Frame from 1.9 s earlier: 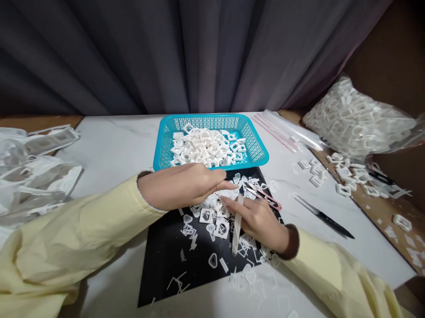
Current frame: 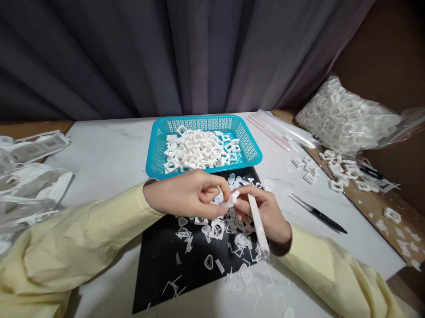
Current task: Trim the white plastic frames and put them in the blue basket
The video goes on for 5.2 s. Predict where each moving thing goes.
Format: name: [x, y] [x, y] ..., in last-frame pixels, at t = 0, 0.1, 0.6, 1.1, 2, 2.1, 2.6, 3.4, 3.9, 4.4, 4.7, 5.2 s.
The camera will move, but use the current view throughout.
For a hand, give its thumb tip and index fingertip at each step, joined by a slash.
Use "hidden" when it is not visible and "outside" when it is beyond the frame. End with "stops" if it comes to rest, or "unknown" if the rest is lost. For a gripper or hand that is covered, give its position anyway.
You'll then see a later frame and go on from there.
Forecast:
white-handled craft knife: [258, 224] [255, 229] [256, 238] [249, 226] [306, 204] [313, 204] [292, 217] [281, 228] [240, 234] [306, 194] [303, 208] [290, 175]
white plastic frame: [232, 200] [232, 200] [231, 201] [231, 203] [226, 188] [226, 184] [223, 180] [221, 182] [216, 179] [222, 178] [223, 180] [225, 181]
left hand: [228, 210]/[229, 208] [231, 212]/[226, 209] [238, 196]/[226, 213] [238, 196]/[233, 215] [231, 177]/[225, 199] [230, 175]/[227, 194] [225, 170]/[226, 192] [224, 171]/[227, 192] [221, 167]/[223, 189] [223, 170]/[223, 193] [227, 172]/[223, 195] [228, 175]/[232, 192]
right hand: [233, 202]/[230, 200] [233, 204]/[232, 201] [233, 208]/[231, 206] [231, 205]/[237, 201] [259, 187]/[260, 181] [256, 191]/[262, 193] [239, 194]/[245, 205] [239, 196]/[240, 204] [228, 197]/[222, 200] [243, 184]/[264, 197] [241, 194]/[257, 205] [236, 186]/[244, 193]

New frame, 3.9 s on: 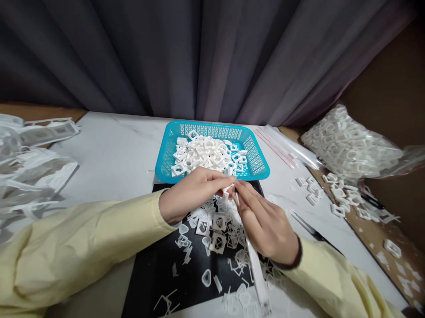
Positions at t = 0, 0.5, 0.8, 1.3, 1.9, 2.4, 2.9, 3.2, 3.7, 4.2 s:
white-handled craft knife: [252, 252] [333, 220] [327, 234] [317, 199] [271, 225] [304, 233] [316, 255] stops
pink-handled snips: [264, 203] [264, 203] [262, 204] [261, 204] [260, 205] [280, 203] [268, 218] [264, 216] stops
white plastic frame: [230, 190] [239, 190] [241, 193] [242, 193] [245, 186] [247, 187] stops
left hand: [237, 178]/[237, 201] [241, 182]/[238, 206] [247, 185]/[239, 208] [247, 188]/[248, 206] [251, 185]/[252, 195] [251, 186]/[255, 198] [247, 186]/[255, 194] [248, 189]/[258, 192] [247, 191]/[256, 195] [247, 191]/[253, 195]
right hand: [242, 211]/[234, 213] [262, 199]/[284, 217] [259, 210]/[275, 223] [259, 202]/[264, 209] [260, 212]/[261, 211] [281, 202]/[270, 201] [261, 235]/[257, 218] [256, 222]/[248, 218] [255, 222]/[250, 223] [255, 219]/[250, 225]

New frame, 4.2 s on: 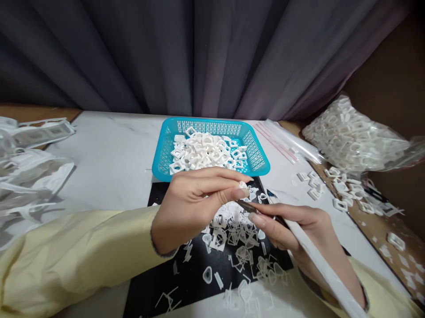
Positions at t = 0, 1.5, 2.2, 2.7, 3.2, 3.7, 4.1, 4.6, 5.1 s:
white-handled craft knife: [315, 256] [321, 252] [288, 227] [314, 241] [306, 200] [283, 193] [280, 190] [375, 188] [371, 243]
pink-handled snips: [262, 213] [261, 211] [264, 223] [281, 226] stops
white plastic frame: [243, 188] [244, 193] [231, 216] [251, 191] [253, 199] [245, 185] [242, 178] [251, 195] [256, 202]
left hand: [244, 190]/[251, 193] [242, 193]/[248, 197] [254, 204]/[253, 218] [252, 197]/[249, 189] [256, 196]/[255, 196] [248, 184]/[246, 183] [244, 177]/[244, 175] [253, 189]/[255, 186] [259, 204]/[256, 200]
right hand: [253, 219]/[248, 224] [256, 222]/[254, 227] [264, 217]/[263, 195] [260, 200]/[265, 207] [264, 188]/[261, 205] [251, 185]/[252, 219] [257, 172]/[247, 196] [292, 186]/[283, 179] [285, 215]/[297, 226]

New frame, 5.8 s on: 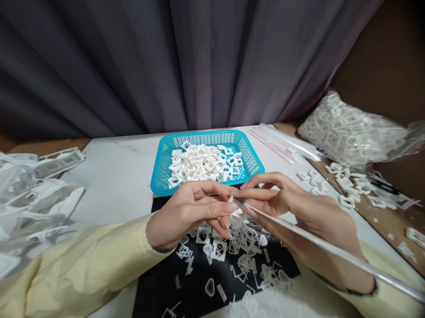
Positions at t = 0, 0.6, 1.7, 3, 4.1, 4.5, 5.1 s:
white-handled craft knife: [325, 246] [290, 253] [327, 250] [326, 234] [312, 232] [315, 225] [285, 257]
left hand: [237, 208]/[237, 204] [240, 213]/[236, 212] [237, 206]/[235, 206] [235, 205]/[232, 207] [232, 200]/[227, 205] [233, 202]/[227, 208] [233, 205]/[228, 208]
right hand: [253, 213]/[269, 230] [252, 203]/[255, 220] [256, 213]/[270, 235] [257, 215]/[270, 230] [246, 211]/[257, 223] [246, 206]/[262, 221] [248, 215]/[254, 235]

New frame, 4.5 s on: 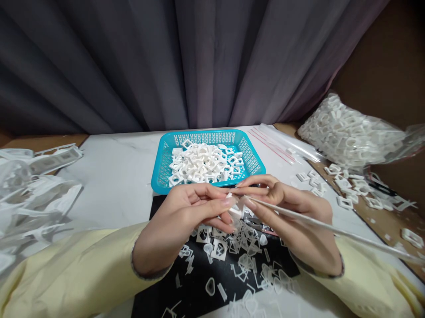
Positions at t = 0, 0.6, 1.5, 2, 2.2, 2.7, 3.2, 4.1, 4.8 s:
white-handled craft knife: [322, 224] [291, 257] [331, 244] [327, 239] [326, 241] [289, 263] [340, 245] [315, 236] [307, 233]
pink-handled snips: [264, 229] [264, 229] [264, 229] [264, 229] [264, 229] [264, 229] [264, 229] [264, 229] [279, 217]
left hand: [238, 201]/[232, 206] [237, 204]/[233, 207] [237, 207]/[231, 213] [235, 207]/[230, 213] [234, 204]/[230, 212] [240, 209]/[233, 216] [237, 210]/[228, 215] [239, 209]/[226, 216] [231, 203]/[227, 208]
right hand: [251, 205]/[267, 221] [252, 215]/[259, 234] [258, 220]/[274, 236] [254, 214]/[275, 232] [252, 215]/[270, 233] [254, 213]/[258, 231] [265, 217]/[275, 231] unknown

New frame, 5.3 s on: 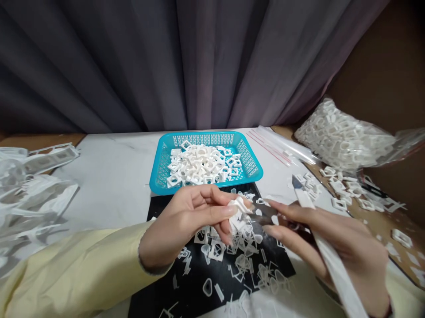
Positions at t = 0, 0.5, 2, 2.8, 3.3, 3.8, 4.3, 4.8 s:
white-handled craft knife: [325, 249] [316, 257] [318, 259] [312, 260] [309, 258] [326, 253] [301, 244] [339, 221]
pink-handled snips: [282, 220] [270, 222] [272, 224] [268, 223] [267, 224] [277, 216] [269, 229] [270, 230]
white plastic frame: [239, 210] [239, 223] [242, 218] [243, 210] [242, 209] [243, 210] [241, 210] [241, 215]
left hand: [238, 208]/[229, 214] [240, 219]/[228, 223] [241, 221]/[232, 229] [238, 216]/[233, 222] [238, 217]/[233, 225] [240, 216]/[230, 221] [233, 209]/[235, 208] [238, 211]/[238, 214]
right hand: [272, 228]/[272, 209] [273, 238]/[263, 211] [274, 238]/[261, 211] [273, 238]/[267, 211] [271, 239]/[263, 207] [281, 230]/[271, 205] [276, 221]/[265, 207] [280, 201]/[277, 198]

